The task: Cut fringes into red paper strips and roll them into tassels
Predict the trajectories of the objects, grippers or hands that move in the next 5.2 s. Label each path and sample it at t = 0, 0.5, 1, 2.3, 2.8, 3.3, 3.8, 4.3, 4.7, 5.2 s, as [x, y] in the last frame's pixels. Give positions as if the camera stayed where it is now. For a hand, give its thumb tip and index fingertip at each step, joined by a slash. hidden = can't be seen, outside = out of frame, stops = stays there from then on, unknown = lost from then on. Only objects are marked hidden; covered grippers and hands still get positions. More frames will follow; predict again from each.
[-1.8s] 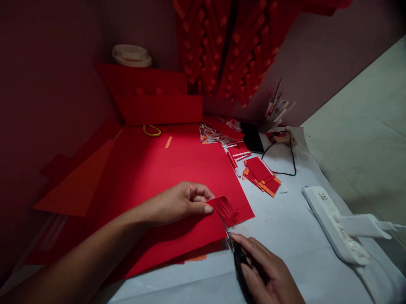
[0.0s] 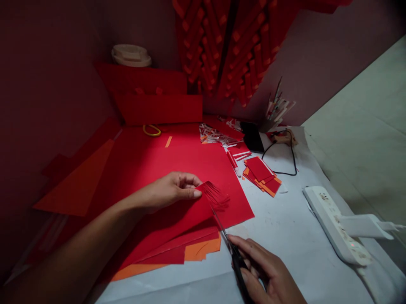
red paper sheet with fringed corner: [166, 221] [164, 218] [168, 221] [170, 223] [170, 223] [170, 223] [169, 223] [173, 228] [173, 227] [173, 233]
left hand: [207, 195]/[204, 196] [204, 185]/[196, 191] [209, 190]/[202, 197] [208, 191]/[202, 197] [208, 191]/[201, 196] [208, 191]/[201, 196] [209, 192]/[203, 197] [214, 197]/[206, 202] [214, 198]/[206, 203] [216, 207]/[213, 207]

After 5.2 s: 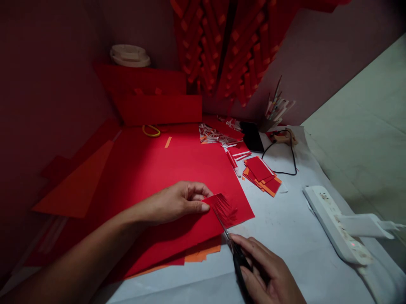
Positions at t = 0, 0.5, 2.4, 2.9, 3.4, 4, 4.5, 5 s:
red paper sheet with fringed corner: [173, 234] [173, 234] [172, 239] [166, 223] stops
left hand: [216, 208]/[213, 208] [215, 207]/[213, 207] [216, 210]/[213, 214] [205, 187]/[195, 195] [206, 187]/[195, 195] [208, 189]/[197, 197] stops

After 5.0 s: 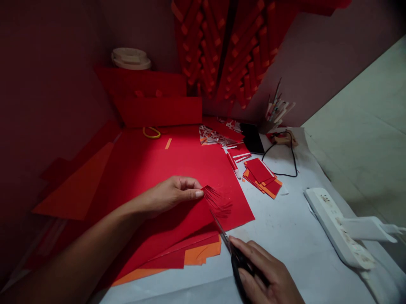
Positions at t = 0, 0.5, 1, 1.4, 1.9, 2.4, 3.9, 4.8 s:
red paper sheet with fringed corner: [167, 225] [167, 226] [171, 231] [171, 231] [170, 232] [172, 236] [175, 243] [175, 242]
left hand: [208, 192]/[198, 201] [208, 194]/[199, 201] [212, 197]/[203, 207] [211, 198]/[203, 207] [208, 207]/[209, 207] [213, 212]/[213, 212] [217, 221]/[220, 218] [216, 220]/[218, 218]

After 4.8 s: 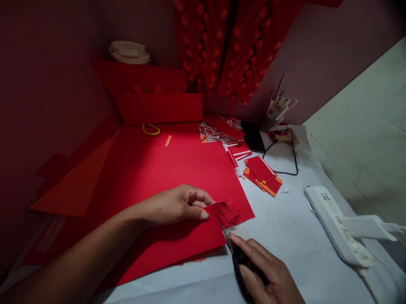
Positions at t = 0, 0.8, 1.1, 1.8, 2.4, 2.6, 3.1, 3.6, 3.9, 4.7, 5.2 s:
black-handled scissors: [232, 245] [231, 248] [231, 248] [230, 246] [230, 247] [230, 247] [235, 245] [251, 249] [259, 251] [257, 242] [260, 242]
red paper sheet with fringed corner: [174, 239] [164, 222] [165, 221] [166, 221] [166, 223] [166, 223] [171, 221] [189, 221] [198, 219] [207, 211] [206, 211]
left hand: [216, 218]/[218, 216] [204, 185]/[196, 193] [204, 184]/[195, 192] [206, 188]/[199, 195] [207, 190]/[201, 196] [208, 190]/[201, 196] [214, 186]/[206, 192] [234, 189]/[225, 193] [242, 190]/[235, 194] [237, 198]/[229, 194] [237, 198]/[230, 195]
right hand: [241, 267]/[229, 239] [241, 272]/[228, 242] [239, 271]/[227, 241] [238, 273]/[225, 241] [237, 272]/[225, 242] [237, 271]/[226, 242] [243, 267]/[230, 238] [257, 275]/[245, 243] [268, 280]/[252, 246] [271, 273]/[256, 239] [272, 270]/[256, 240]

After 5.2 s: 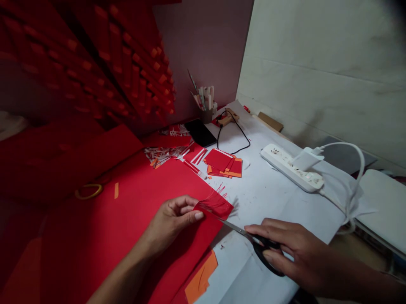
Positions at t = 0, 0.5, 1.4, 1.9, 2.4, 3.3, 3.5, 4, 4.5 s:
black-handled scissors: [247, 235] [243, 233] [240, 231] [237, 231] [236, 230] [236, 231] [236, 231] [242, 234] [258, 241]
left hand: [206, 214]/[201, 212] [205, 215]/[199, 214] [206, 216]/[200, 215] [206, 216]/[201, 214] [206, 217]/[201, 213] [207, 218]/[202, 214] [206, 218]/[203, 215] [203, 212]/[202, 215] [200, 206]/[197, 213]
right hand: [267, 253]/[243, 236] [262, 252]/[238, 232] [255, 248]/[234, 229] [252, 247]/[230, 228] [250, 247]/[228, 227] [250, 245]/[228, 228] [249, 243]/[227, 228] [255, 247]/[232, 232] [281, 266]/[258, 237]

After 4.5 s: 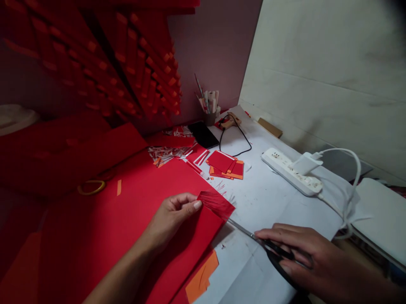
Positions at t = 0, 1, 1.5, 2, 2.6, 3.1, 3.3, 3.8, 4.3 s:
black-handled scissors: [259, 241] [252, 241] stops
right hand: [281, 266]/[259, 237] [272, 264]/[245, 238] [272, 264]/[246, 238] [271, 262]/[244, 238] stops

